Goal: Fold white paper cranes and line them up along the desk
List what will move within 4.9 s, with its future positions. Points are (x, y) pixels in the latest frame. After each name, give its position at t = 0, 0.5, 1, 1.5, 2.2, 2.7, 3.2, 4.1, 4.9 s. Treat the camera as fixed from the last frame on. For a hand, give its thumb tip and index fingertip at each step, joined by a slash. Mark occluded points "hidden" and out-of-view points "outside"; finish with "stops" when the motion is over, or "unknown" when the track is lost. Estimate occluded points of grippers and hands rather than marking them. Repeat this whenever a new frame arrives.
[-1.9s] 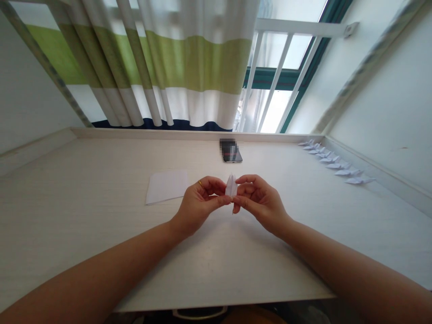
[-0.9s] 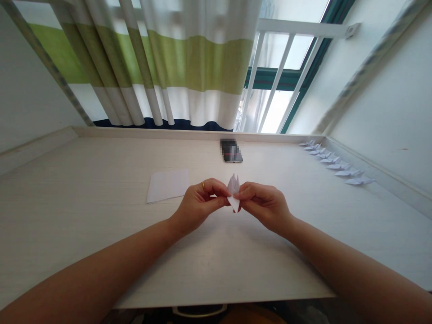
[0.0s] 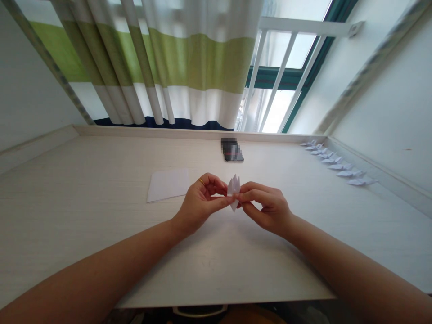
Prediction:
left hand: (234, 199)/(222, 188) (234, 197)/(223, 189) (234, 197)/(223, 192) (234, 197)/(224, 194) (237, 196)/(239, 190) (234, 194)/(237, 193) (233, 196)/(226, 188) (232, 195)/(227, 185) (233, 197)/(229, 195)
right hand: (243, 202)/(236, 205) (237, 200)/(245, 189) (236, 199)/(240, 195) (237, 196)/(240, 198) (236, 198)/(233, 199) (238, 195)/(240, 191) (236, 196)/(241, 188) (238, 195)/(236, 191) (237, 199)/(236, 196)

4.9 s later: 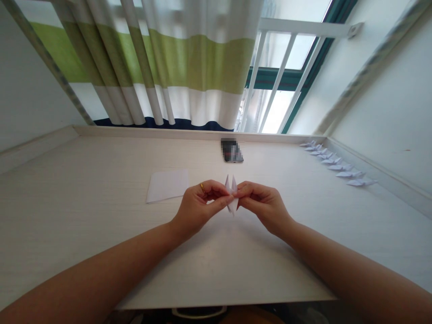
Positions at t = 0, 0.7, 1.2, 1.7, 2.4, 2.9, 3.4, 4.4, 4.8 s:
left hand: (232, 198)/(228, 196) (232, 197)/(222, 192) (229, 195)/(221, 185) (227, 189)/(224, 187) (232, 193)/(231, 185) (231, 194)/(231, 188) (230, 196)/(234, 189) (232, 191)/(226, 184) (230, 190)/(226, 187)
right hand: (236, 200)/(236, 197) (235, 198)/(236, 196) (234, 198)/(232, 193) (233, 196)/(228, 195) (235, 195)/(229, 194) (235, 196)/(232, 198) (233, 194)/(233, 200) (235, 189)/(231, 191) (230, 193)/(229, 189)

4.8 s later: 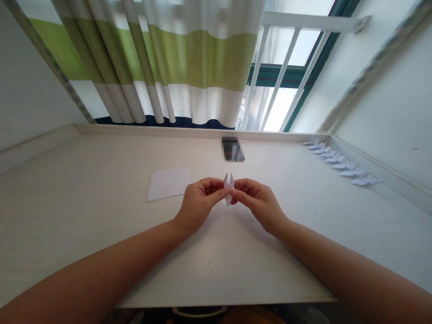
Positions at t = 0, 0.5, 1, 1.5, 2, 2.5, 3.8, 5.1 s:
white paper crane: (229, 189) (231, 191) (231, 198) (230, 204) (229, 205) (227, 204) (226, 201) (227, 193)
left hand: (231, 189)/(227, 186) (233, 189)/(228, 187) (226, 185)/(230, 182) (225, 185)/(228, 187) (224, 187)/(226, 189) (222, 182)/(226, 188) (224, 181)/(222, 185) (233, 190)/(233, 191)
right hand: (231, 191)/(230, 188) (232, 193)/(234, 193) (233, 197)/(234, 197) (232, 202)/(232, 202) (231, 204)/(230, 204) (229, 204)/(229, 203) (227, 201)/(233, 206) (231, 195)/(233, 195)

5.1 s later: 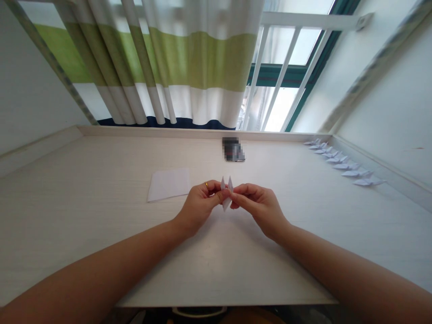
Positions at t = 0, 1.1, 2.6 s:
white paper crane: (226, 193) (232, 206) (231, 218)
left hand: (232, 191)/(232, 191) (237, 205)/(233, 205) (241, 210)/(242, 219)
right hand: (230, 195)/(232, 196) (238, 203)/(238, 202) (250, 207)/(239, 215)

